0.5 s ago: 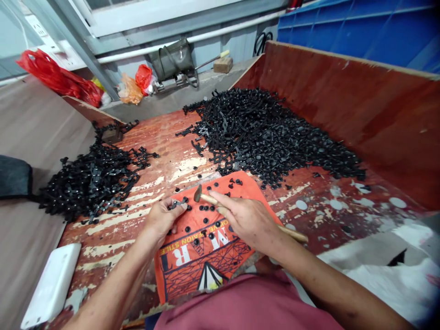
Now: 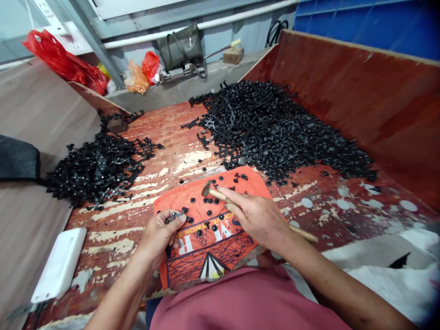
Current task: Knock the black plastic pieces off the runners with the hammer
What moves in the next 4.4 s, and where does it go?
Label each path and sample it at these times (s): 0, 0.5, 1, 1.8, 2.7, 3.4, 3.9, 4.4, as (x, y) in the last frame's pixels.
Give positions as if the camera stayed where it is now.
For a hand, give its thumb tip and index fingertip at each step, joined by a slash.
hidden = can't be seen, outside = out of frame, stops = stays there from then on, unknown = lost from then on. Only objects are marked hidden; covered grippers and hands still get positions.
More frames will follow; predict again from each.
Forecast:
wooden-handled hammer with green head: (220, 195) (215, 203) (204, 219) (201, 221) (250, 185) (228, 163) (245, 214) (228, 147)
left hand: (189, 216)/(182, 221) (190, 216)/(183, 221) (187, 215)/(183, 222) (188, 219)/(185, 223) (182, 178)/(179, 181) (181, 175)/(182, 176) (183, 166)/(184, 170) (182, 244)/(192, 242)
right hand: (229, 204)/(215, 188) (226, 211)/(213, 194) (218, 226)/(203, 210) (213, 230)/(198, 211) (253, 192)/(252, 197) (232, 171)/(236, 177) (252, 218)/(258, 224) (229, 153)/(229, 147)

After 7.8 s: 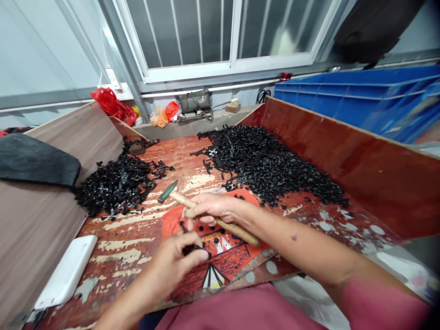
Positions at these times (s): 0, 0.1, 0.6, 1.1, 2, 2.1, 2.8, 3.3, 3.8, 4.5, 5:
wooden-handled hammer with green head: (188, 204) (193, 196) (225, 218) (201, 225) (199, 226) (201, 220) (212, 238) (215, 240) (212, 239) (205, 240) (217, 223)
black plastic runner: (190, 248) (166, 237) (177, 233) (178, 233) (180, 233) (180, 234) (159, 264) (180, 262) (182, 261) (184, 264) (178, 262)
left hand: (204, 246)/(199, 256) (181, 234)/(176, 246) (182, 228)/(176, 242) (184, 229)/(177, 243) (182, 229)/(182, 240) (173, 226)/(179, 219) (149, 273)/(155, 265) (184, 250)/(171, 270) (186, 252)/(177, 272) (186, 251)/(175, 272) (181, 246)/(175, 266)
right hand: (188, 216)/(191, 215) (192, 210)/(196, 209) (228, 223)/(227, 230) (211, 232)/(199, 218) (208, 233)/(196, 220) (209, 227)/(197, 212) (222, 246)/(209, 230) (223, 247)/(210, 232) (223, 248)/(207, 230) (216, 250)/(201, 230) (219, 231)/(206, 215)

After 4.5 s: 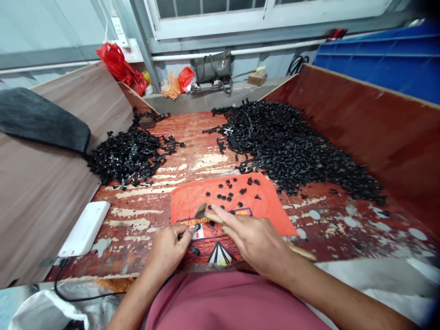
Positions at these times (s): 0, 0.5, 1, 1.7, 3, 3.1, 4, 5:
wooden-handled hammer with green head: (216, 218) (231, 202) (222, 209) (212, 212) (212, 207) (204, 215) (223, 211) (246, 208)
black plastic runner: (192, 237) (187, 235) (192, 230) (193, 232) (192, 229) (193, 233) (181, 225) (207, 212)
left hand: (194, 225)/(182, 243) (190, 221)/(182, 238) (195, 220)/(188, 235) (194, 222)/(189, 247) (200, 226)/(197, 229) (206, 230)/(199, 224) (190, 213)/(186, 219) (209, 201)/(206, 208)
right hand: (227, 229)/(212, 208) (233, 211)/(219, 193) (228, 216)/(213, 200) (209, 229)/(207, 227) (209, 218)/(210, 220) (204, 225)/(204, 228) (221, 223)/(216, 222) (249, 214)/(238, 201)

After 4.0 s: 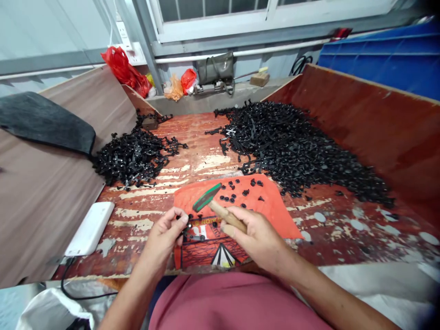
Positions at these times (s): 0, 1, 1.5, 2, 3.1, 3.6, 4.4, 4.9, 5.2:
wooden-handled hammer with green head: (225, 214) (249, 211) (233, 207) (231, 204) (248, 198) (249, 199) (228, 187) (234, 181) (242, 183)
black plastic runner: (184, 228) (209, 215) (210, 216) (211, 214) (196, 188) stops
left hand: (192, 217)/(188, 222) (211, 204)/(208, 211) (210, 206)/(208, 209) (208, 207)/(209, 207) (206, 188)/(201, 187) stops
right hand: (224, 226)/(219, 225) (252, 218)/(240, 204) (241, 215)/(228, 200) (239, 213)/(226, 196) (251, 205)/(239, 187) (251, 204)/(239, 188) (236, 195)/(224, 177) (238, 190)/(229, 169) (245, 189)/(234, 172)

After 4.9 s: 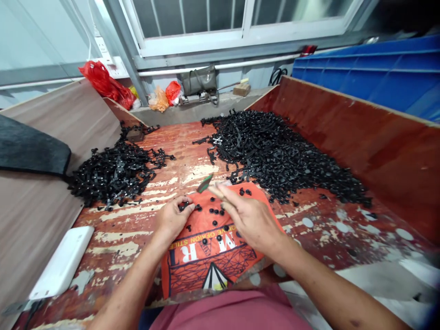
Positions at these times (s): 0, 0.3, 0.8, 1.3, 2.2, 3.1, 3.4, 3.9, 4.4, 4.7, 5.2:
wooden-handled hammer with green head: (221, 195) (229, 196) (227, 206) (226, 207) (216, 205) (229, 203) (223, 206) (213, 212) (242, 230) (243, 259) (244, 259)
black plastic runner: (187, 206) (186, 204) (187, 205) (186, 205) (188, 205) (183, 213) (191, 230) (190, 212) (179, 262) (195, 251) (199, 246)
left hand: (194, 205)/(193, 203) (193, 203)/(192, 200) (195, 205)/(193, 202) (195, 204)/(193, 202) (193, 205)/(193, 203) (185, 219)/(177, 201) (189, 230)/(184, 206) (183, 217)/(184, 203) (182, 247)/(177, 265) (196, 241)/(194, 250) (202, 234)/(196, 242)
right hand: (225, 204)/(215, 182) (233, 203)/(221, 185) (232, 210)/(219, 194) (230, 212)/(217, 197) (222, 213)/(211, 197) (226, 208)/(218, 193) (216, 216)/(211, 213) (196, 229)/(200, 225) (242, 238)/(235, 235) (256, 268)/(240, 261) (259, 269)/(239, 257)

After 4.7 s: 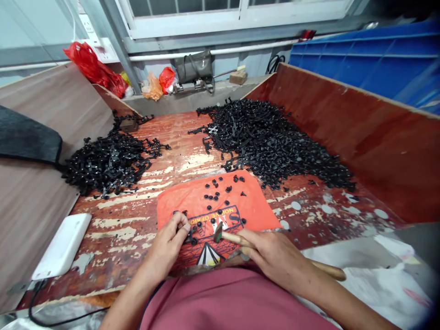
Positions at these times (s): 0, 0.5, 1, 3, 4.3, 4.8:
wooden-handled hammer with green head: (234, 238) (236, 239) (237, 234) (255, 197) (250, 202) (250, 202)
right hand: (246, 245)/(232, 240) (248, 247)/(231, 237) (246, 240)/(228, 227) (259, 204)/(248, 188) (253, 208)/(242, 192) (253, 209)/(241, 191)

